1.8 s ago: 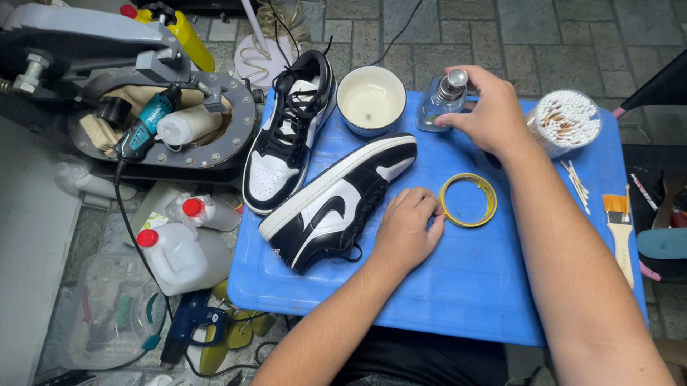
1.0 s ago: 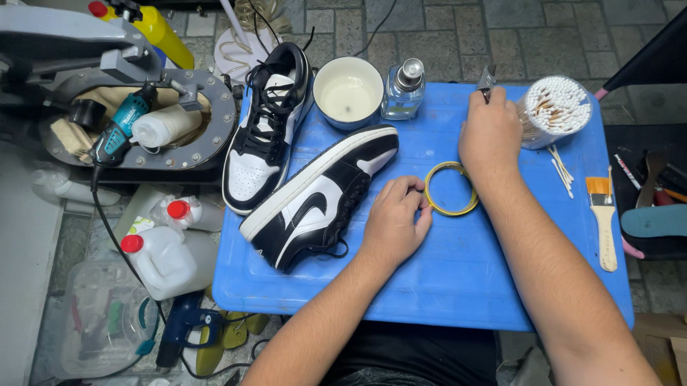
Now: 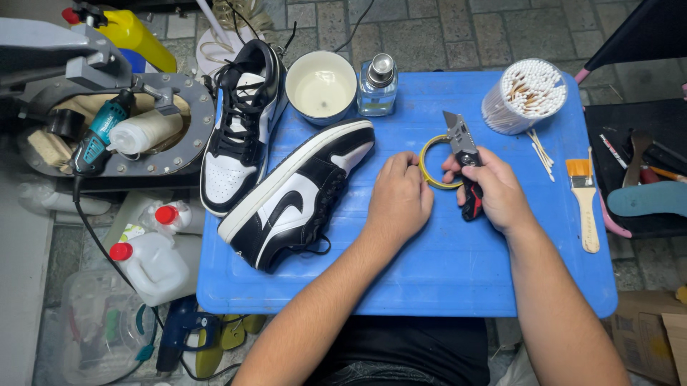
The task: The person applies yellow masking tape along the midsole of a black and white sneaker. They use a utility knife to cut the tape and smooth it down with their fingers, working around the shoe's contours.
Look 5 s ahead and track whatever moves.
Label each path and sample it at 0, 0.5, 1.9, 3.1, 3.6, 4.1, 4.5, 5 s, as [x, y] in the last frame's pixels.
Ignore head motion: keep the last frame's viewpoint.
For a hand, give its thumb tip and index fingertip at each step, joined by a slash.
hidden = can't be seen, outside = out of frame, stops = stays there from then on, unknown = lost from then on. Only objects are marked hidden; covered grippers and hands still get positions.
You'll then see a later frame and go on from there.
black and red utility knife: [467, 163] [465, 162] [463, 199] [459, 201] [471, 210] [526, 208] [550, 214] [550, 214]
left hand: [424, 184]/[418, 176] [428, 183]/[420, 176] [428, 180]/[423, 178] [424, 182]/[423, 178] [423, 186]/[418, 187] [410, 176]/[396, 173] [418, 181]/[411, 166] [423, 177]/[417, 170]
right hand: [468, 168]/[450, 163] [464, 167]/[457, 147] [459, 213]/[459, 181] [457, 214]/[455, 185] [470, 223]/[464, 194] [515, 210]/[524, 178] [437, 185]/[439, 170] [433, 188]/[435, 175]

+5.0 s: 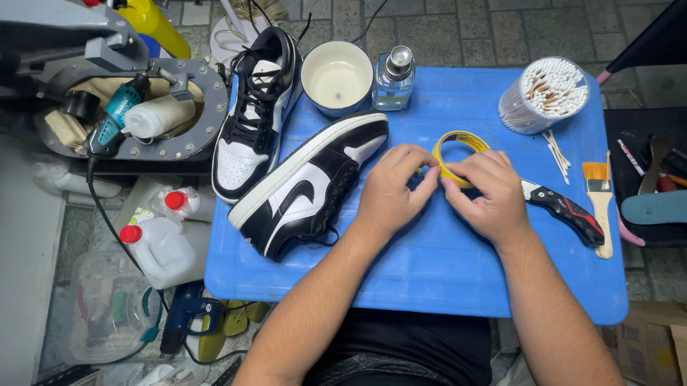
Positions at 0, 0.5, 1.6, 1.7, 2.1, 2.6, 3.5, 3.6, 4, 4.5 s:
yellow masking tape roll: [460, 159] [462, 167] [468, 159] [476, 160] [483, 175] [472, 209] [462, 207] [466, 210] [449, 192] [437, 201]
black and white sneaker: [306, 186] [306, 186] [306, 186] [306, 186] [308, 192] [336, 201] [335, 200] [335, 200] [335, 200] [342, 203]
left hand: [436, 171]/[431, 163] [428, 165]/[424, 163] [424, 159]/[418, 148] [421, 165]/[416, 154] [364, 183]/[321, 134] [410, 211]/[396, 173] [418, 219]/[417, 215] [416, 220]/[415, 215] [374, 211]/[368, 206] [361, 208]/[354, 203]
right hand: [445, 182]/[448, 169] [454, 188]/[458, 176] [456, 182]/[477, 181] [467, 179]/[488, 174] [492, 199]/[495, 177] [470, 238]/[491, 210] [449, 213]/[466, 179] [442, 190]/[431, 174] [445, 173]/[441, 169] [441, 179]/[436, 174]

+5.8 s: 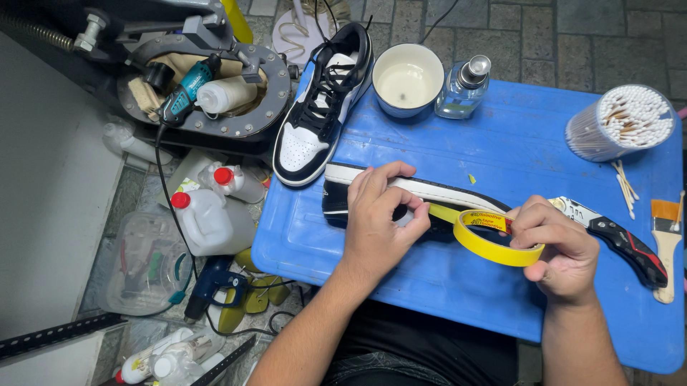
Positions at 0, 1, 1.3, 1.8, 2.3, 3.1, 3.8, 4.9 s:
left hand: [426, 211]/[414, 208] [426, 207]/[415, 208] [426, 206]/[414, 208] [424, 203]/[397, 220] [419, 200]/[405, 187] [425, 204]/[436, 173] [428, 201]/[435, 172] [421, 190]/[434, 166]
right hand: [529, 280]/[518, 248] [526, 277]/[517, 240] [521, 276]/[516, 235] [519, 273]/[517, 232] [516, 276]/[515, 235] [506, 286]/[510, 241] [493, 281]/[507, 243] [527, 266]/[514, 224]

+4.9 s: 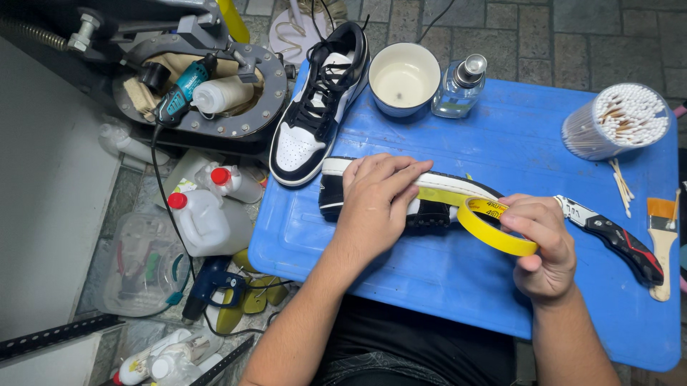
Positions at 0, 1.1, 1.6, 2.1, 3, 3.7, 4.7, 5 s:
yellow masking tape roll: [497, 226] [501, 237] [507, 235] [517, 236] [521, 243] [531, 239] stops
left hand: [416, 188]/[429, 164] [437, 199]/[428, 174] [445, 202]/[432, 175] [446, 200]/[433, 175] [452, 199]/[434, 173] [453, 202]/[438, 176] [436, 197]/[449, 161] [456, 200]/[446, 171]
right hand: [521, 263]/[508, 222] [499, 264]/[511, 241] [508, 257]/[519, 235] [521, 251]/[530, 230] [547, 275]/[539, 263] [548, 268]/[550, 253] [549, 270]/[545, 251] [548, 270]/[544, 251]

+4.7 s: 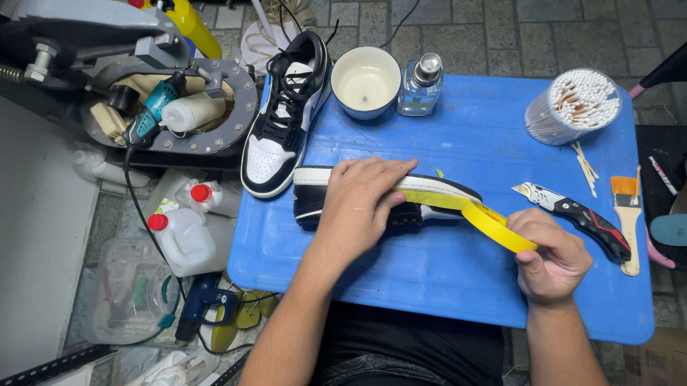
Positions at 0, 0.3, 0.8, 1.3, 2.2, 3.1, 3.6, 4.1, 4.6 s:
yellow masking tape roll: [499, 226] [500, 225] [498, 224] [500, 223] [501, 221] [471, 224] [476, 221] stops
black and white sneaker: [384, 200] [385, 199] [385, 199] [385, 199] [386, 198] [361, 206] stops
left hand: [405, 195]/[414, 158] [424, 196]/[412, 169] [439, 191]/[431, 170] [438, 191]/[431, 169] [455, 199]/[431, 167] [426, 200]/[406, 174] [425, 199]/[406, 173] [424, 198]/[405, 173] [447, 200]/[404, 172]
right hand: [517, 256]/[515, 238] [517, 256]/[514, 238] [518, 254]/[514, 236] [523, 246]/[516, 231] [522, 252]/[516, 229] [461, 256]/[481, 245] [471, 243]/[488, 238] [471, 239]/[488, 234] [471, 237]/[489, 236]

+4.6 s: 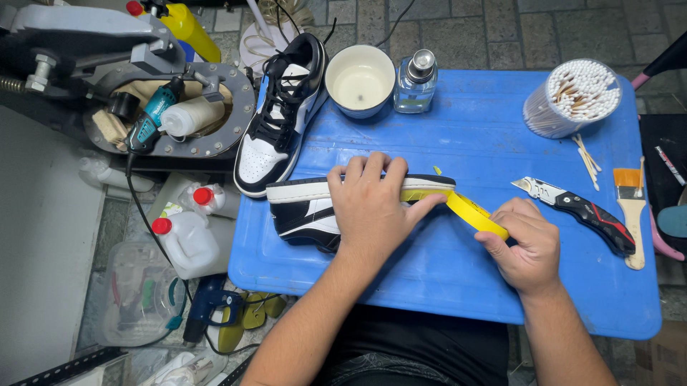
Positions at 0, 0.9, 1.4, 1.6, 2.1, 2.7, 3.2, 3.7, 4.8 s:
yellow masking tape roll: [477, 216] [482, 208] [480, 198] [482, 198] [482, 191] [495, 182] [495, 207] [492, 228] [495, 227]
black and white sneaker: [357, 210] [360, 209] [357, 200] [358, 200] [354, 199] [360, 234] [386, 282] [400, 322] [405, 321]
left hand: [444, 198]/[399, 172] [445, 186]/[413, 176] [420, 169]/[416, 153] [420, 172]/[421, 151] [432, 186]/[404, 162] [424, 214]/[399, 176] [430, 271]/[413, 198] [444, 298]/[428, 221] [447, 300]/[440, 221]
right hand: [470, 234]/[489, 233] [479, 226]/[487, 227] [481, 224]/[486, 202] [470, 216]/[496, 201] [475, 200]/[502, 188] [478, 170]/[494, 152] [464, 186]/[477, 170] [469, 207]/[481, 194] [481, 210]/[491, 201]

